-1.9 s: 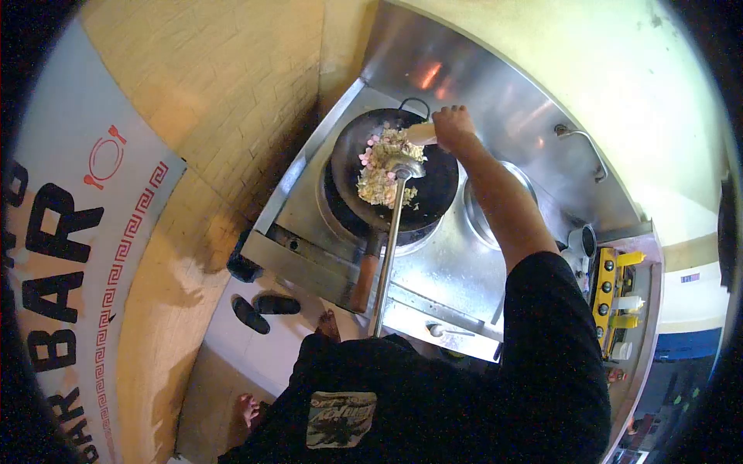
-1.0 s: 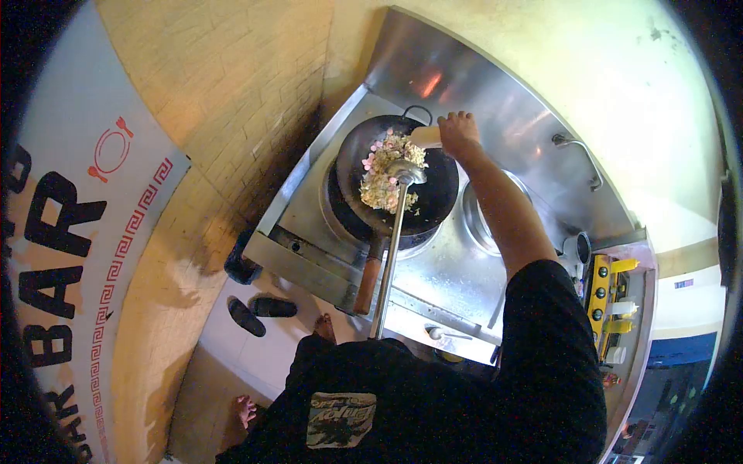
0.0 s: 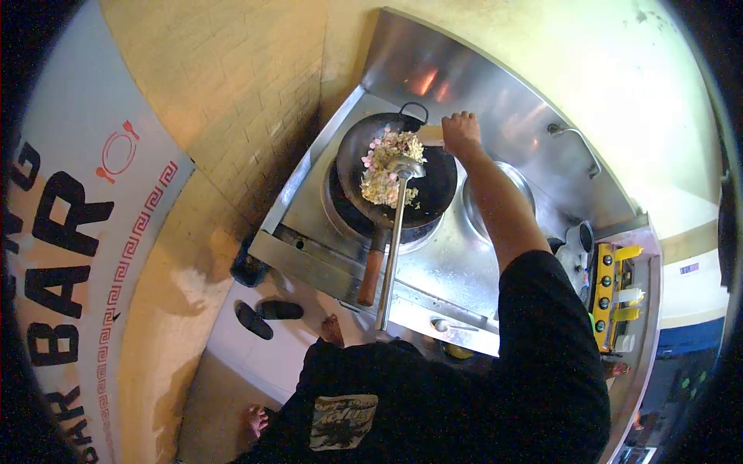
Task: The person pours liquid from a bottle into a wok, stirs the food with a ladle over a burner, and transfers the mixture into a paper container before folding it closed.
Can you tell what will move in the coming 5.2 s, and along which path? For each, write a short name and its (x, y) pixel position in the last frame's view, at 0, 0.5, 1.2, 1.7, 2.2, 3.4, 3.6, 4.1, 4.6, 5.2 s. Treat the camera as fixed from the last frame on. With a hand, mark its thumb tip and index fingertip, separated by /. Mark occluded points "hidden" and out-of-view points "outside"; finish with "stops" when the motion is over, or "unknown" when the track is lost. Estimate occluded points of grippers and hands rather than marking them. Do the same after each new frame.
translucent squeeze bottle with short cap: (435, 136) (449, 150) (631, 341) (627, 337) (620, 337) stops
white squeeze bottle with pointed nozzle: (629, 296) (629, 296) (629, 296) (629, 296) (624, 294) (478, 198) (485, 218) (513, 288) (513, 294) (513, 294)
black wok with wooden handle: (396, 172) (396, 172) (396, 172) (396, 172) (396, 172) (396, 172) (396, 172) (396, 172) (396, 172) (397, 192)
long steel ladle: (397, 227) (397, 227) (397, 227) (397, 227) (397, 227) (397, 227) (397, 227) (402, 233) (429, 226) (445, 240)
left hand: (255, 402)/(261, 404) (257, 389)/(262, 390) (438, 314)/(434, 317) (449, 310)/(444, 313) (347, 391)/(348, 390) (261, 367)/(265, 369) (296, 370)/(298, 368) (403, 306)/(398, 306) (409, 324)/(405, 308) (410, 302)/(405, 311)
right hand: (449, 133)/(448, 123) (455, 164)/(465, 151) (620, 335)/(625, 337) (612, 326)/(618, 335) (620, 283)/(626, 287) (470, 205)/(480, 195) (469, 224)/(480, 212) (489, 287)/(503, 276) (436, 286)/(450, 259) (470, 302)/(474, 271)

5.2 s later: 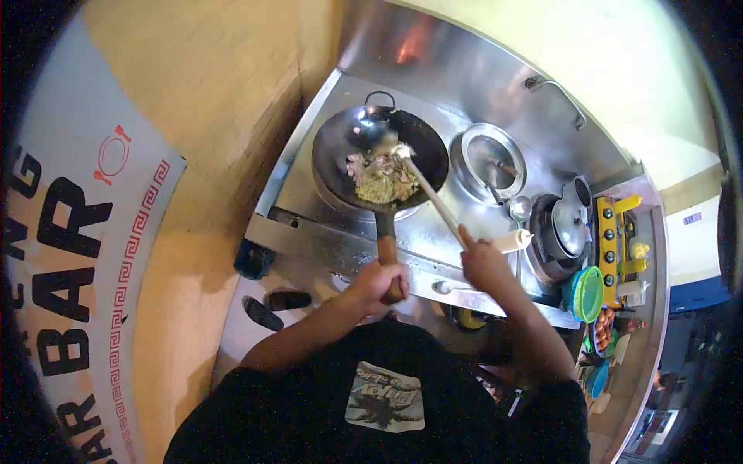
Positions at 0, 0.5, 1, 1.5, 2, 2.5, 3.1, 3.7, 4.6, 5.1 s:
black wok with wooden handle: (381, 158) (378, 147) (381, 157) (377, 145) (382, 156) (378, 145) (380, 150) (377, 144) (374, 138) (374, 138)
long steel ladle: (434, 197) (428, 194) (422, 189) (430, 168) (441, 184) (428, 158) (451, 189) (403, 182) (413, 167) (415, 161)
left hand: (405, 260)/(401, 269) (387, 238)/(383, 244) (401, 256)/(398, 264) (384, 243)/(380, 245) (408, 252)/(404, 259) (384, 244)/(381, 242) (397, 241)/(392, 245) (377, 241)/(374, 240) (344, 288)/(350, 284) (341, 268)/(346, 272)
right hand: (467, 254)/(467, 222) (453, 251)/(456, 222) (473, 244)/(457, 215) (449, 215)/(450, 192) (495, 237)/(478, 207) (439, 197)/(439, 178) (511, 232)/(495, 203) (436, 226)/(431, 201) (434, 203)/(433, 190) (448, 207)/(441, 180)

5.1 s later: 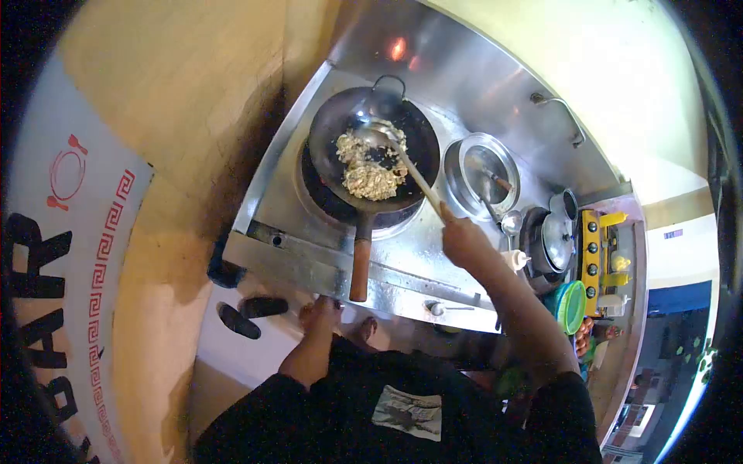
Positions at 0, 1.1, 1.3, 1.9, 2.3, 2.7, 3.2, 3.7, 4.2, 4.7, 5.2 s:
black wok with wooden handle: (374, 150) (381, 162) (379, 159) (391, 195) (390, 198) (386, 197) (392, 189) (376, 164) (376, 154) (379, 164) (375, 154)
long steel ladle: (418, 179) (438, 228) (429, 179) (463, 256) (449, 269) (448, 264) (439, 244) (473, 233) (402, 185) (475, 222) (415, 196)
left hand: (325, 284)/(331, 288) (396, 270)/(392, 276) (385, 263)/(382, 271) (383, 317)/(382, 320) (372, 363)/(375, 361) (367, 349)/(366, 348) (377, 350)/(371, 349) (356, 276)/(360, 269) (353, 266)/(353, 262) (384, 271)/(379, 277) (373, 270)/(368, 268)
right hand: (455, 236)/(448, 205) (478, 285)/(468, 255) (449, 238)/(447, 207) (514, 312)/(496, 276) (498, 340)/(483, 305) (486, 343)/(479, 307) (480, 329)/(472, 293) (527, 288)/(513, 256) (429, 241)/(426, 207) (519, 265)/(510, 235) (433, 237)/(429, 221)

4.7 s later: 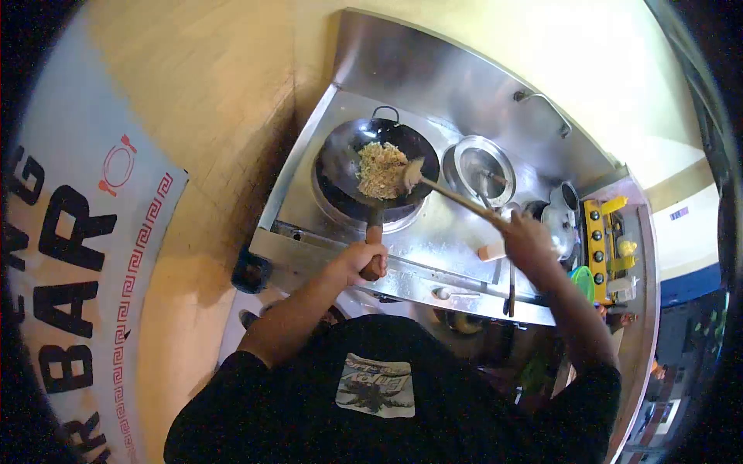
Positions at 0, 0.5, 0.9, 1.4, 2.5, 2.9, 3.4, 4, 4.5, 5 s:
black wok with wooden handle: (380, 164) (377, 158) (379, 159) (378, 164) (376, 170) (382, 161) (382, 158) (379, 183) (377, 202) (381, 187)
long steel ladle: (457, 198) (410, 186) (415, 180) (423, 212) (437, 219) (436, 214) (413, 210) (429, 231) (430, 257) (449, 242)
left hand: (387, 247)/(383, 252) (379, 250)/(375, 250) (376, 247)/(372, 249) (391, 252)/(387, 255) (386, 259)/(381, 267) (394, 252)/(386, 256) (383, 251)/(380, 252) (383, 306)/(382, 311) (366, 317)/(366, 317) (379, 276)/(378, 279)
right hand: (500, 232)/(488, 206) (427, 219)/(424, 208) (438, 218)/(436, 202) (460, 250)/(453, 232) (440, 258)/(440, 240) (463, 270)/(458, 240) (440, 256)/(434, 228) (480, 287)/(462, 261) (465, 327)/(457, 296) (490, 287)/(482, 260)

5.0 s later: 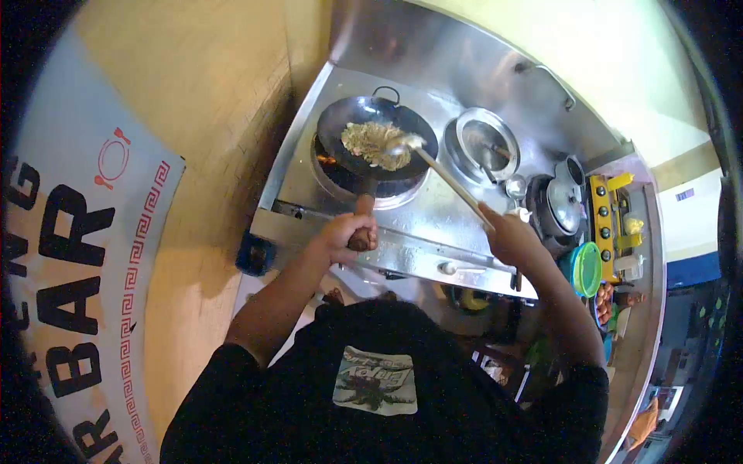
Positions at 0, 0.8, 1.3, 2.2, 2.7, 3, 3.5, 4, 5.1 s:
long steel ladle: (447, 179) (417, 147) (419, 179) (467, 160) (418, 157) (419, 140) (387, 185) stops
left hand: (376, 220)/(374, 225) (369, 224)/(371, 217) (381, 221)/(377, 226) (393, 222)/(391, 225) (352, 257)/(361, 264) (343, 258)/(349, 264) (362, 263)/(355, 274) (530, 379)/(535, 372) (531, 391)/(534, 386)
right hand: (495, 229)/(485, 201) (443, 194)/(438, 170) (460, 223)/(453, 196) (516, 201)/(496, 173) (433, 185)/(431, 176) (441, 183)/(441, 168) (446, 294)/(434, 287) (485, 440)/(483, 443) (518, 426)/(520, 426)

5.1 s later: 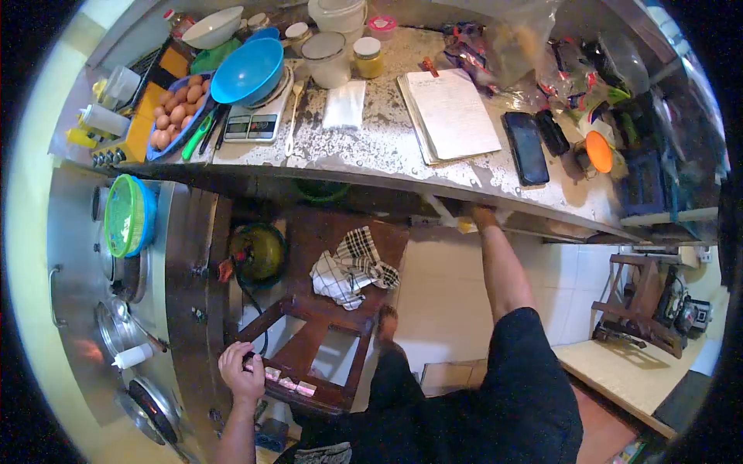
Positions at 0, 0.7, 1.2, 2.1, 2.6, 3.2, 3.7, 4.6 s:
white squeeze bottle with pointed nozzle: (134, 356) (134, 356) (134, 356) (128, 421) (135, 439) (132, 432) (36, 246) (39, 269)
brown paper container: hidden (500, 47) (421, 141) (421, 141) (421, 141) (421, 141) (421, 141) hidden
left hand: (256, 356)/(250, 347) (240, 404)/(229, 396) (261, 461)/(264, 459) outside outside outside (200, 440)/(206, 441) outside
right hand: (467, 191)/(470, 181) (459, 99)/(460, 97) (154, 412)/(152, 398) (133, 416)/(124, 406) (136, 430)/(129, 422) (140, 429)/(135, 415) (55, 227)/(50, 206) (90, 332)/(96, 331)

